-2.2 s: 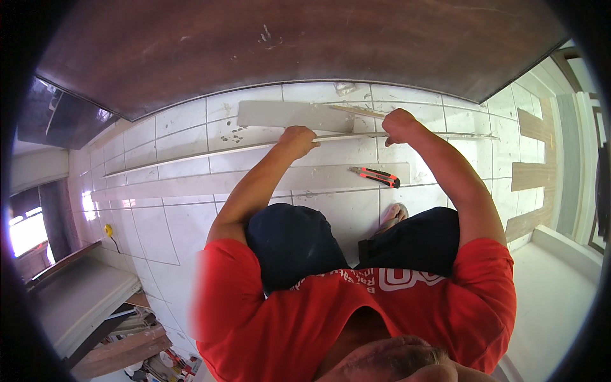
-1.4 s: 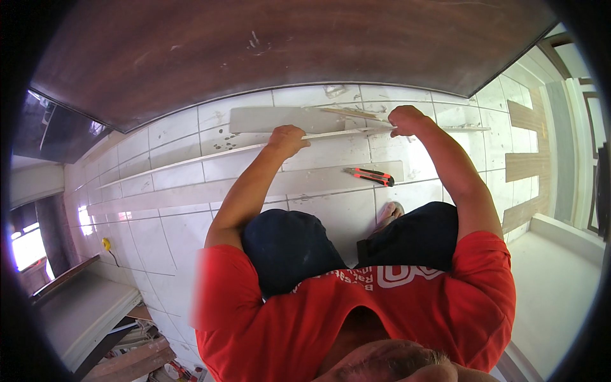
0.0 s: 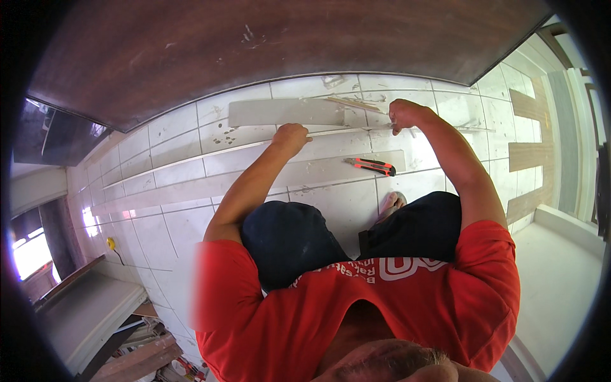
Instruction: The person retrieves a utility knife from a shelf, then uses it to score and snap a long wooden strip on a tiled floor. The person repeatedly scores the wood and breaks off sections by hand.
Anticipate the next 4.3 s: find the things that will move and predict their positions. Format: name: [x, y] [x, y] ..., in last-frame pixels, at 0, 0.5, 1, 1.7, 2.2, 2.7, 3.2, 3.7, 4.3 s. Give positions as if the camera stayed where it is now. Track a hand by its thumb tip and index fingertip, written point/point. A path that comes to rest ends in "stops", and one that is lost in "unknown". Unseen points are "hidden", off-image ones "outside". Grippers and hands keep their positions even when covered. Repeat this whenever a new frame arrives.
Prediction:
long thin wooden strip: [304, 136] [309, 134] [313, 132] [315, 138] [321, 139] [322, 136] [324, 140] [325, 136] [330, 136]
left hand: [311, 142]/[302, 138] [333, 140]/[321, 135] [313, 136]/[303, 129] [314, 145]/[303, 142] [321, 145]/[311, 142] [318, 143]/[308, 141] [319, 146]/[310, 144] [319, 144]/[309, 139] [324, 144]/[312, 142]
right hand: [398, 136]/[396, 123] [365, 146]/[359, 124] [380, 132]/[382, 120] [379, 141]/[381, 129] [351, 145]/[354, 132] [357, 142]/[362, 130] [359, 145]/[363, 134] [378, 138]/[377, 128] [362, 145]/[363, 129]

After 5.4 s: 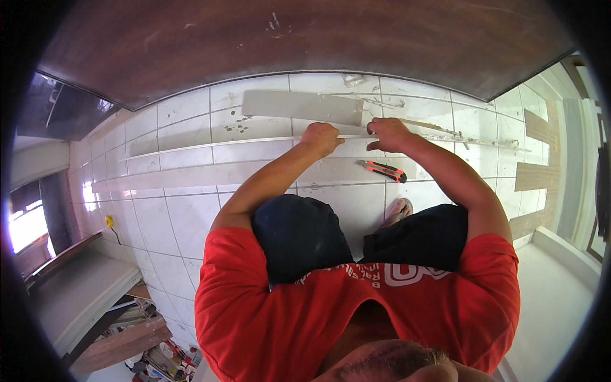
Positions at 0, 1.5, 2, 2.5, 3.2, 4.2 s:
left hand: [343, 143]/[330, 140] [338, 146]/[327, 141] [338, 148]/[328, 144] [327, 145]/[317, 139] [338, 149]/[328, 146] [332, 148]/[320, 144]
right hand: [372, 148]/[373, 134] [354, 148]/[360, 137] [357, 148]/[364, 140] [387, 143]/[389, 136] [360, 151]/[367, 141] [372, 155]/[370, 138]

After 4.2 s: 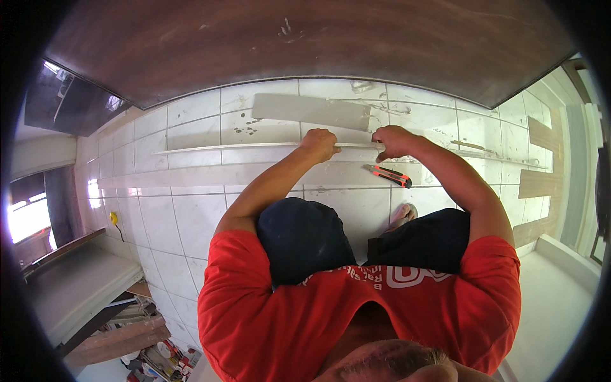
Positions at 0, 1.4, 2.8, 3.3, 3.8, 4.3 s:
right hand: [379, 160]/[377, 143] [373, 158]/[376, 142] [380, 152]/[381, 144] [367, 157]/[371, 143] [362, 155]/[366, 146] [363, 155]/[365, 148]

